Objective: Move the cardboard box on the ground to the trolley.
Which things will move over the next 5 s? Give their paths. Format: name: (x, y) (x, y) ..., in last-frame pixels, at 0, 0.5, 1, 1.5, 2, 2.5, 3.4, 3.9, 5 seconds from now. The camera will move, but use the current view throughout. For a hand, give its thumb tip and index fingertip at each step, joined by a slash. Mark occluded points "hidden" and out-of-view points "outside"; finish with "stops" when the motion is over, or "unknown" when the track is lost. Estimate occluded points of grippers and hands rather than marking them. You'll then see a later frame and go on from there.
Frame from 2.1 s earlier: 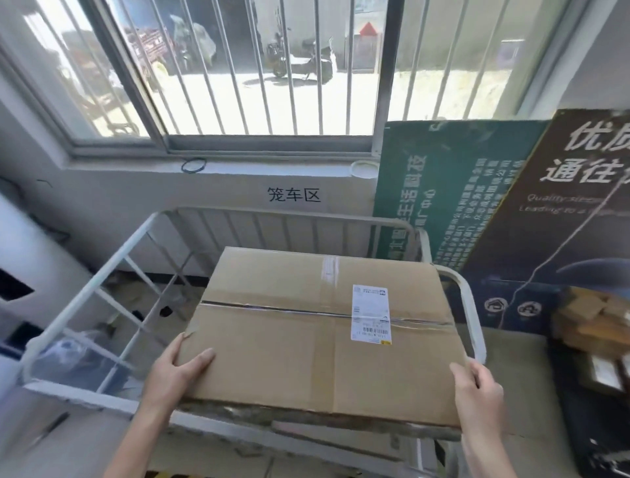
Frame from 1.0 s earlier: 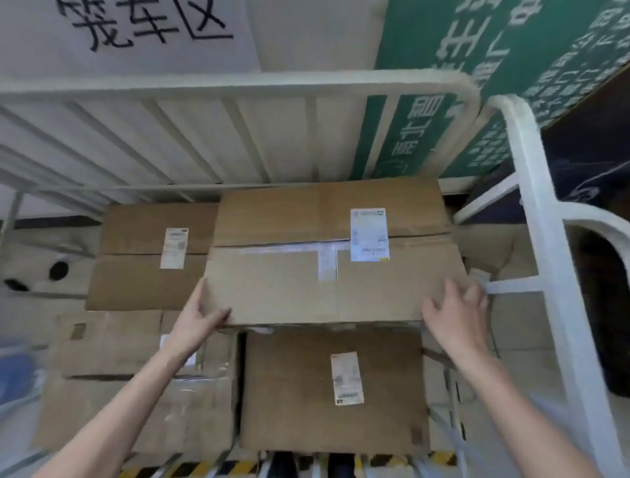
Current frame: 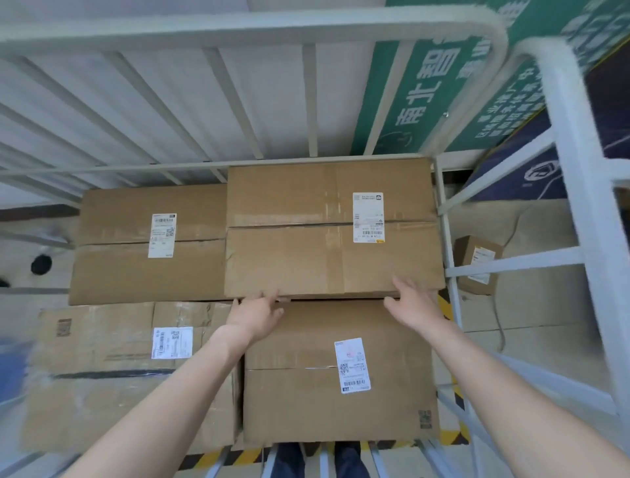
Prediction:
left hand: (280, 306)/(275, 287) outside/(289, 439) unknown
right hand: (390, 298)/(395, 274) outside/(472, 461) unknown

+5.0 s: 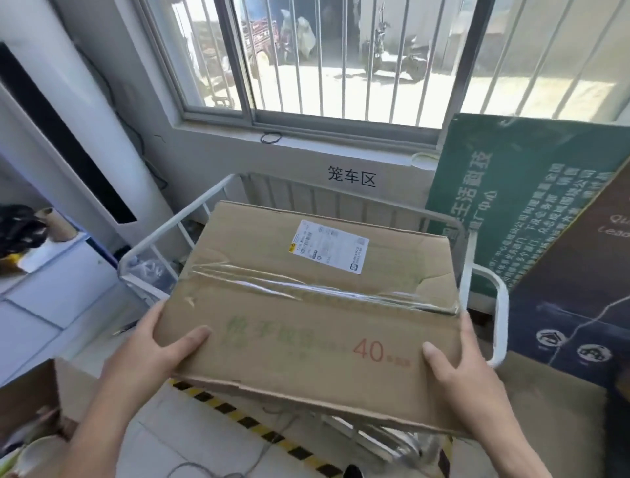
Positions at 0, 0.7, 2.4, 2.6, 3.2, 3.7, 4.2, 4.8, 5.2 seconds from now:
cardboard box with red 40: (320, 306) hidden (367, 329) stops

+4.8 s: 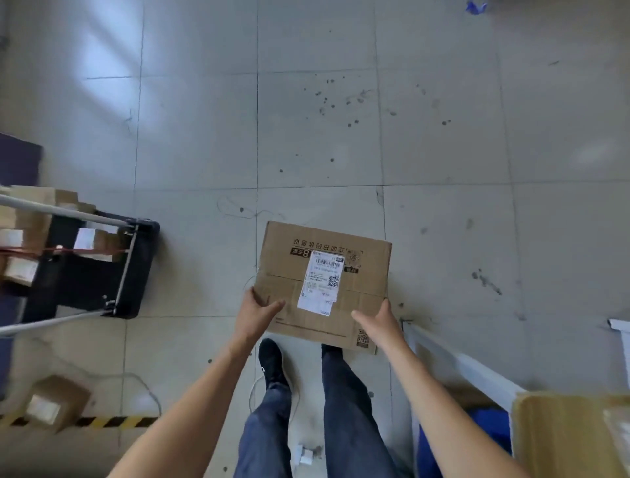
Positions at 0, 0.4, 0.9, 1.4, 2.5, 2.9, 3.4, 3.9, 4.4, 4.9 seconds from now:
SF cardboard box with shipping label: (323, 284) (191, 320) outside outside outside outside stops
left hand: (286, 305)/(266, 292) (140, 410)/(117, 411) outside unknown
right hand: (353, 312)/(384, 298) (220, 323)/(240, 264) outside outside outside outside outside outside outside/(243, 477) (329, 341)/(353, 329)

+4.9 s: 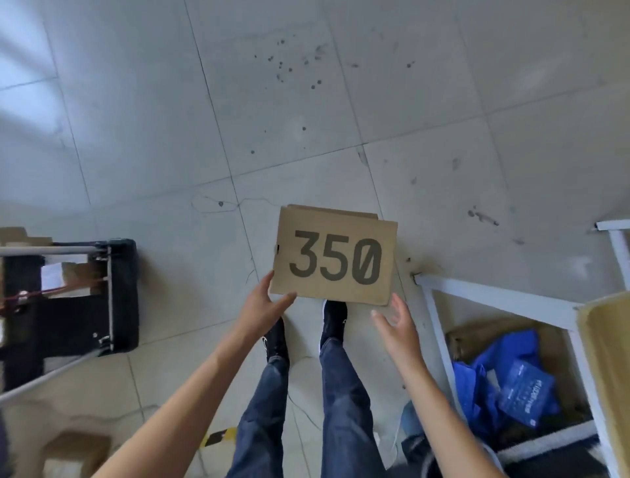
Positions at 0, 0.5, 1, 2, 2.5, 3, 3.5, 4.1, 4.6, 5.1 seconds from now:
350 BOOST shoe box: (335, 256) (328, 253) (203, 240) hidden hidden outside outside stops
left hand: (294, 292)/(274, 269) (289, 273)/(275, 267) (152, 320)/(112, 314) unknown
right hand: (373, 311)/(392, 291) (363, 277)/(385, 269) (296, 251)/(322, 206) unknown

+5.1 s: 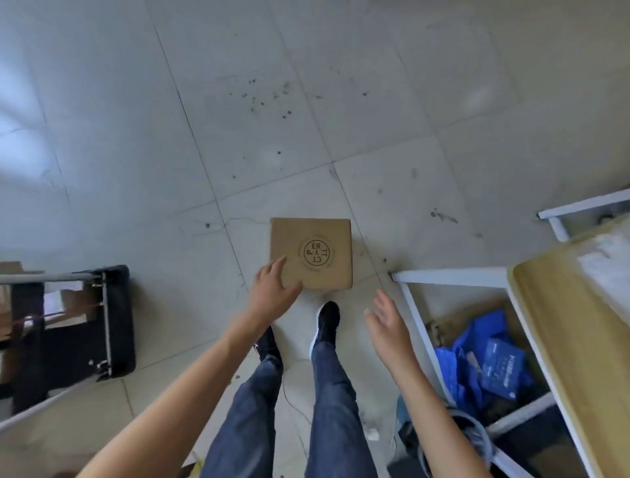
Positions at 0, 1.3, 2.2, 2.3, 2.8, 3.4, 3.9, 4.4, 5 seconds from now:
cardboard box with round logo: (311, 253) (297, 205) outside outside hidden hidden hidden hidden hidden
left hand: (299, 280)/(282, 256) (266, 228)/(245, 220) outside outside unknown
right hand: (368, 311)/(377, 289) (332, 219)/(352, 203) outside outside unknown

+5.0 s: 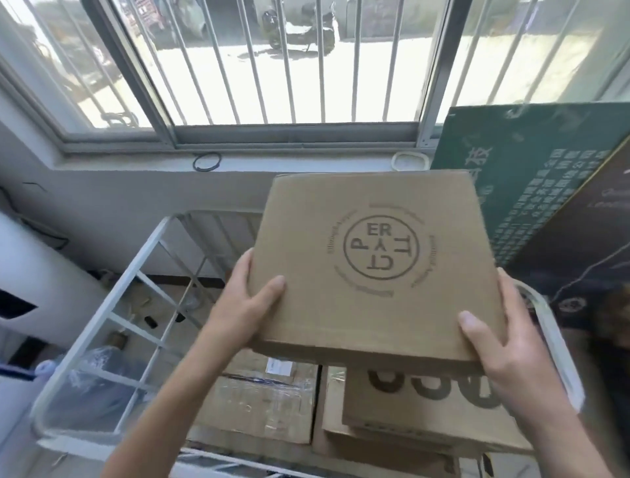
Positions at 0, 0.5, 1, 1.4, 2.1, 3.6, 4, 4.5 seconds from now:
350 BOOST shoe box: (433, 404) (433, 404) (433, 404) (433, 404) (433, 404) (392, 381) (225, 410) (272, 425)
cardboard box with round logo: (374, 266) (220, 293) (271, 286) (279, 295) (276, 310) stops
left hand: (284, 278)/(263, 247) (183, 308)/(180, 305) (244, 294)/(240, 289) (250, 304)/(249, 295) (245, 318)/(245, 311) (345, 370)/(318, 339) (185, 396)/(171, 381) (216, 392)/(212, 378)
right hand: (463, 309)/(499, 260) (255, 316)/(276, 294) (296, 307)/(311, 293) (306, 318)/(320, 305) (308, 335)/(321, 319) (466, 391)/(485, 394) (283, 403)/(307, 386) (289, 417)/(300, 413)

